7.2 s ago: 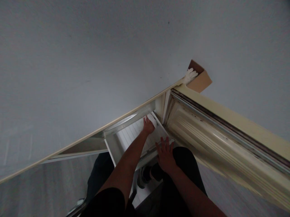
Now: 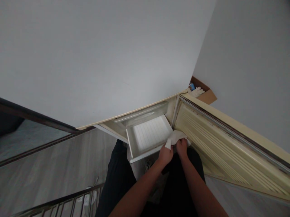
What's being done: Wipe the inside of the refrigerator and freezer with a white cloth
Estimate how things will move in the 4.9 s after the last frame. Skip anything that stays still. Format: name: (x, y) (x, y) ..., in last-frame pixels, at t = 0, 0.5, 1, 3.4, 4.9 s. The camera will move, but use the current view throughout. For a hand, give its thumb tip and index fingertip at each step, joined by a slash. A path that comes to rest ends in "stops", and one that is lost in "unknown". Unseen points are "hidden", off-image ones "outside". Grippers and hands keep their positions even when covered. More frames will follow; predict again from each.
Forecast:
white cloth: (176, 137) (164, 124) hidden (147, 172) (176, 159)
white plastic freezer drawer: (150, 136) (150, 136) (150, 136) (145, 136) (141, 117)
left hand: (173, 147)/(174, 142) (146, 157)/(146, 152) (146, 157)/(146, 152) (157, 159)/(159, 148) (172, 157)/(172, 152)
right hand: (178, 139)/(177, 136) (165, 125)/(169, 124) unknown

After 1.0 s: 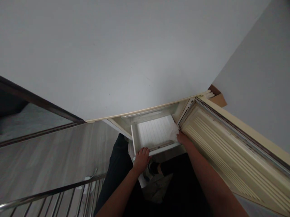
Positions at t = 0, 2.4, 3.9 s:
white cloth: hidden (150, 171) (182, 162)
white plastic freezer drawer: (155, 134) (153, 135) (149, 115)
left hand: (149, 156)/(149, 151) (162, 160)/(164, 149) (178, 160)/(178, 154)

